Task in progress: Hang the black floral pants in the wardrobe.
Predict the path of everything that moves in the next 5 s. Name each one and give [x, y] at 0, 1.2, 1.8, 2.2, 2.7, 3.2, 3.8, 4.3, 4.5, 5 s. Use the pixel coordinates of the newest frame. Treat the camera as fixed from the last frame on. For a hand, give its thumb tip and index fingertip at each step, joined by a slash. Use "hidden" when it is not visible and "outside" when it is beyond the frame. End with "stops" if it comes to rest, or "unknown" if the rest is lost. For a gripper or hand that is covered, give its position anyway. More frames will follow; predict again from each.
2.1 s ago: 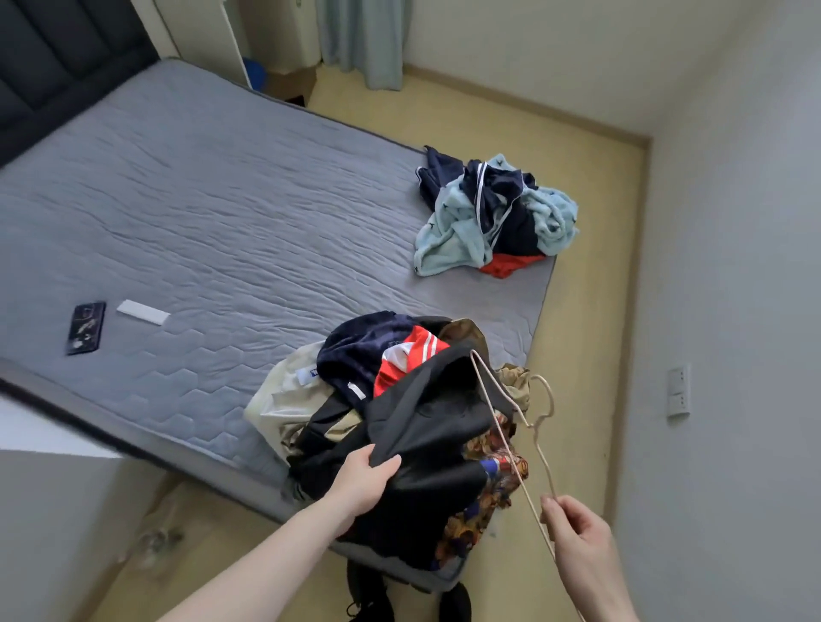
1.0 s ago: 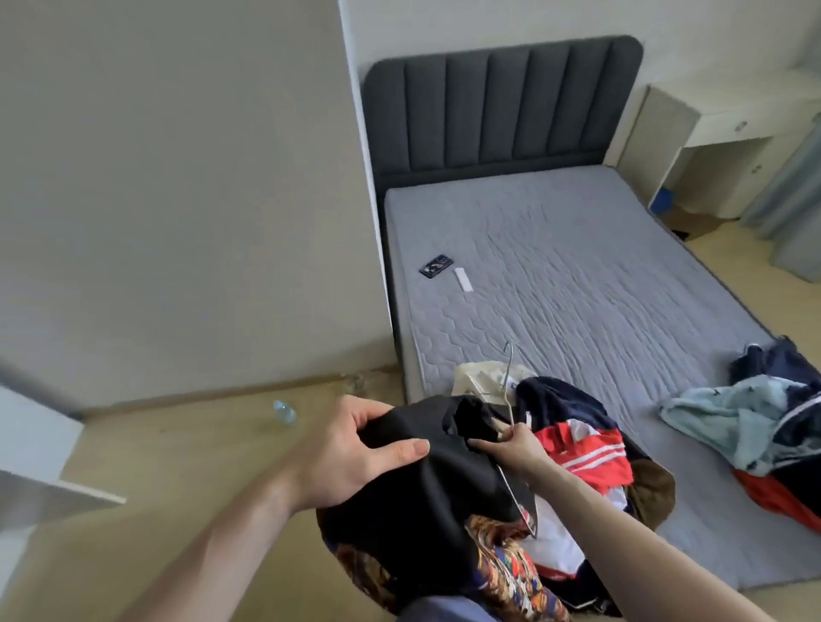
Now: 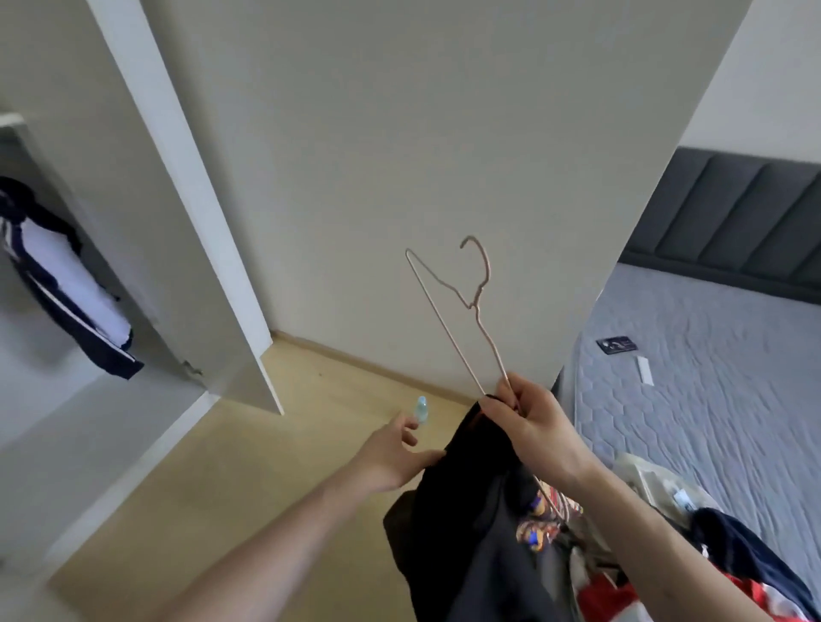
black garment with colorful print: [477, 526] [397, 497] [345, 474] [288, 453] [280, 433] [298, 438] [325, 407] [303, 396] [300, 395] [313, 400]
pink wire hanger: [477, 346] [474, 356] [444, 368] [432, 361] [400, 363] [383, 346] [409, 324] [404, 268] [378, 245] [324, 237]
left hand: [449, 449]/[422, 428] [335, 448]/[343, 453] [321, 343]/[328, 362] [284, 342]/[287, 355] [274, 318]/[266, 333] [361, 299]/[354, 310] [340, 282]/[325, 296] [329, 239]/[318, 260] [303, 227]/[279, 252] [254, 244]/[212, 269]
right hand: [484, 401]/[521, 410] [469, 398]/[499, 403] [490, 380]/[499, 422] [494, 376]/[502, 413] [462, 375]/[475, 410] [429, 363]/[451, 399] [482, 341]/[461, 353] [413, 366]/[416, 369] [451, 379]/[440, 374] [501, 363]/[493, 347]

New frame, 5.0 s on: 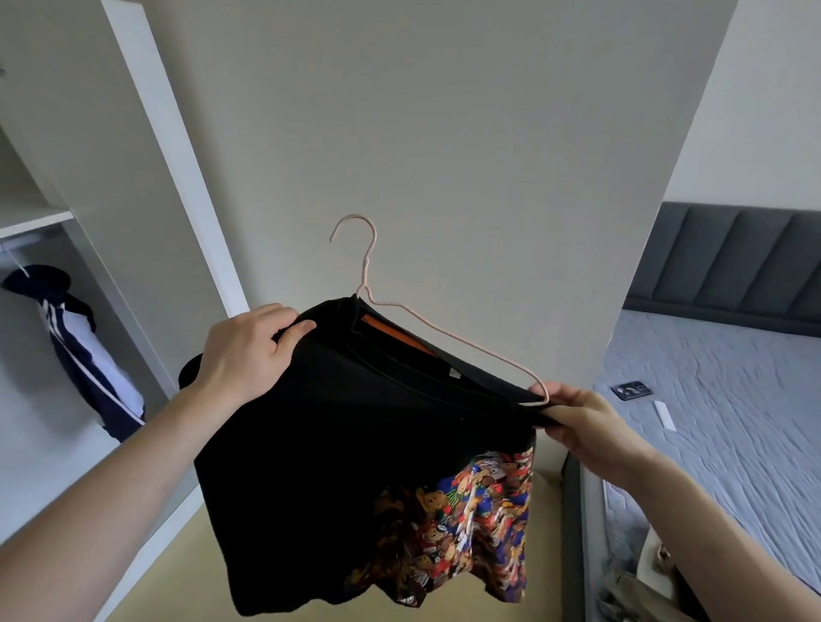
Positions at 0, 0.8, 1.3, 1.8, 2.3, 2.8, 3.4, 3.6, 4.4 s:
black garment with colorful print: [366, 462] [409, 474] [398, 482] [425, 520] [464, 513] [491, 453] [432, 432] [378, 433] [104, 423]
pink wire hanger: [369, 308] [367, 310] [384, 352] [427, 342] [441, 350] [472, 335] [386, 289] [325, 304] [23, 301]
left hand: [308, 317]/[272, 342] [311, 336]/[276, 360] [325, 372]/[283, 393] [390, 383]/[372, 415] [413, 387]/[397, 419] [436, 353]/[409, 385] [376, 330]/[364, 374] [326, 340]/[319, 384] [38, 344]/[27, 375]
right hand: [537, 414]/[530, 400] [574, 382]/[596, 367] [572, 356]/[587, 349] [424, 412]/[414, 404] [481, 436]/[481, 419] [581, 368]/[573, 366] [426, 321]/[414, 329] [362, 339]/[360, 346] [187, 335]/[202, 357]

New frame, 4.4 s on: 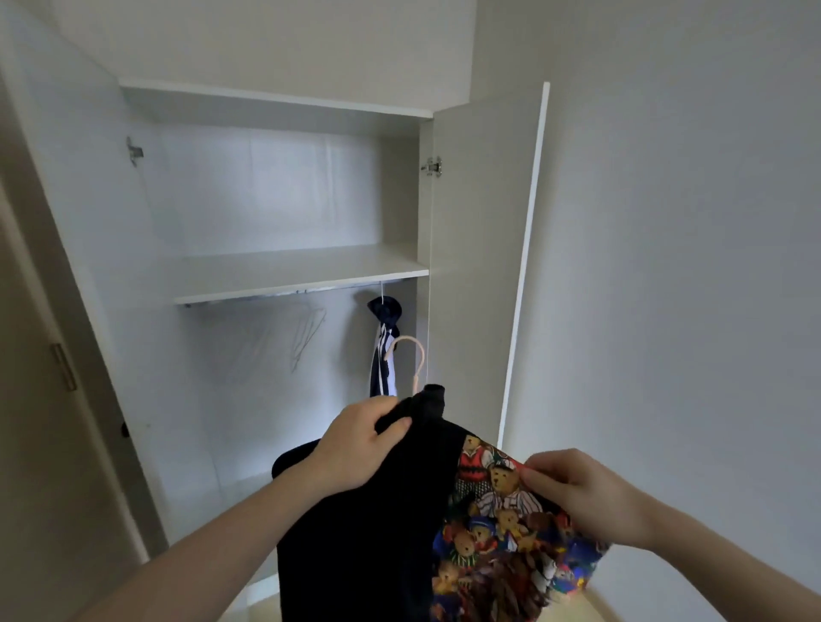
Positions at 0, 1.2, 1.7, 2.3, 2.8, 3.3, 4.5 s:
black garment with colorful print: [423, 519] [377, 408] [362, 414] [352, 409] [361, 389] [365, 376] [383, 381]
pink wire hanger: [416, 375] [362, 300] [356, 306] [351, 297] [359, 292] hidden hidden
left hand: [409, 415]/[391, 435] [332, 333]/[314, 338] [338, 327]/[340, 326] [339, 322]/[339, 324] [336, 320]/[339, 322] [331, 293]/[333, 292] [320, 276]/[315, 269]
right hand: [519, 466]/[525, 500] [408, 343]/[402, 351] [387, 346]/[384, 355] [362, 333]/[358, 344] [372, 328]/[371, 337] [371, 317]/[369, 321] [325, 332]/[328, 332]

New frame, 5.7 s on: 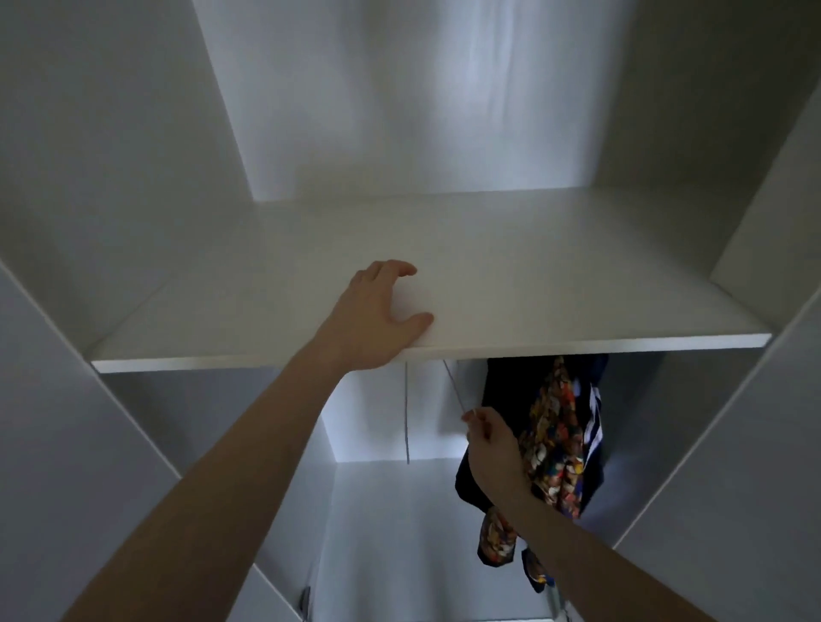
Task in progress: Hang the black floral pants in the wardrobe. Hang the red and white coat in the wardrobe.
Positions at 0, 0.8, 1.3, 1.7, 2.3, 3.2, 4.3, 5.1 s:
silver wire hanger: [434, 398] outside hidden hidden hidden hidden hidden hidden
left hand: [424, 314]/[411, 271] [554, 548]/[584, 530] outside unknown
right hand: [474, 420]/[462, 424] outside unknown

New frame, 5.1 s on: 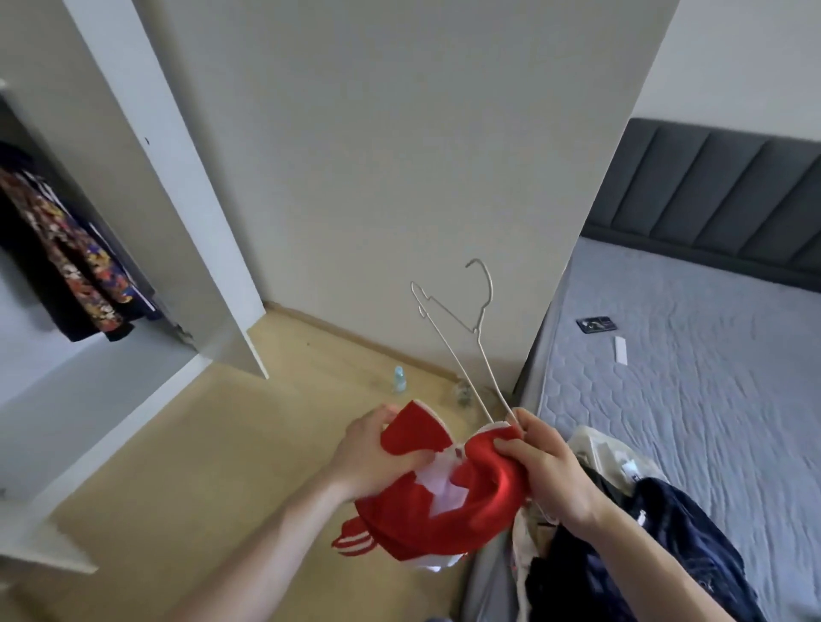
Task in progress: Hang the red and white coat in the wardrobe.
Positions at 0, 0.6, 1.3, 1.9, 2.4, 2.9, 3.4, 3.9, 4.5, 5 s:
silver wire hanger: [475, 353] [565, 359] [503, 391] [513, 324] [538, 309] [473, 288] [515, 350] [486, 359] [454, 355] [478, 366]
red and white jacket: [443, 494] [474, 505] [497, 563] [485, 512] [472, 480] [428, 479] [368, 433] [339, 378] [388, 421] [394, 422]
left hand: [429, 451]/[409, 426] [440, 407]/[450, 426] [508, 561]/[496, 562] [498, 439]/[480, 438] [444, 460]/[420, 480] [445, 376]/[437, 393] [368, 320]/[349, 335] [352, 288]/[352, 310] [420, 290]/[416, 314] [420, 313]/[417, 316]
right hand: [495, 444]/[508, 451] [554, 419]/[580, 434] [508, 456]/[522, 457] [498, 400]/[497, 410] [504, 369]/[510, 391] [487, 345]/[500, 382] [588, 407]/[556, 433] [552, 407]/[530, 447] [501, 398]/[511, 447] [515, 413]/[529, 474]

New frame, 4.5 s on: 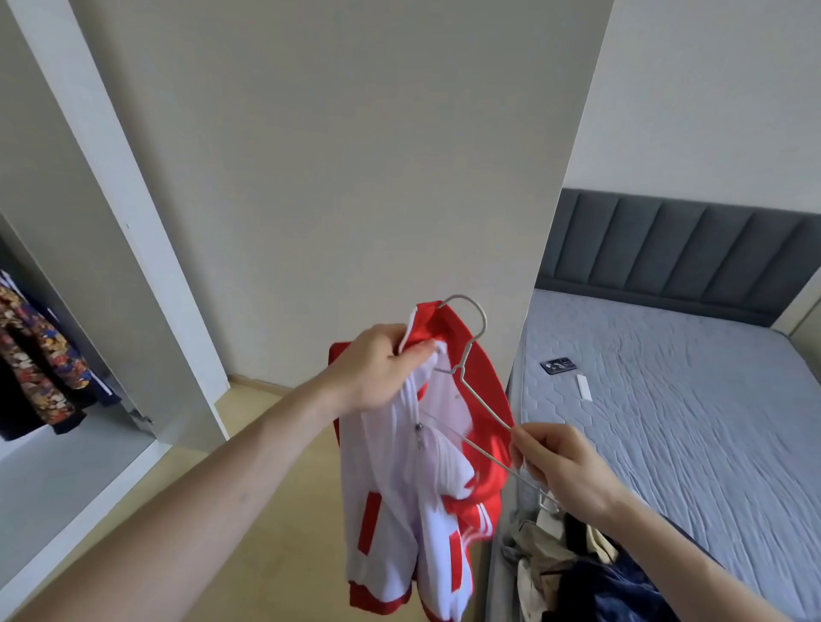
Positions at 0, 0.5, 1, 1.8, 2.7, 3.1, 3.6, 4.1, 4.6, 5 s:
silver wire hanger: [464, 395] [491, 400] [481, 333] [440, 353] [480, 332] [495, 326] [506, 331] [488, 345] [502, 360] [524, 381]
red and white jacket: [417, 462] [422, 463] [400, 418] [421, 441] [434, 443] [459, 443] [478, 460] [452, 454] [459, 484] [472, 500]
left hand: [435, 340]/[430, 361] [435, 360]/[430, 363] [422, 296]/[416, 306] [379, 337]/[380, 344] [429, 347]/[406, 376] [446, 348]/[426, 380] [461, 354]/[440, 384] [439, 365]/[423, 390] [487, 462]/[469, 425] [495, 429]/[469, 441]
right hand: [512, 428]/[527, 471] [529, 438]/[549, 491] [505, 459]/[499, 459] [571, 373]/[580, 376] [551, 386]/[530, 394] [494, 444]/[499, 436] [483, 434]/[487, 449] [511, 433]/[503, 448] [502, 413]/[498, 425] [501, 418]/[500, 429]

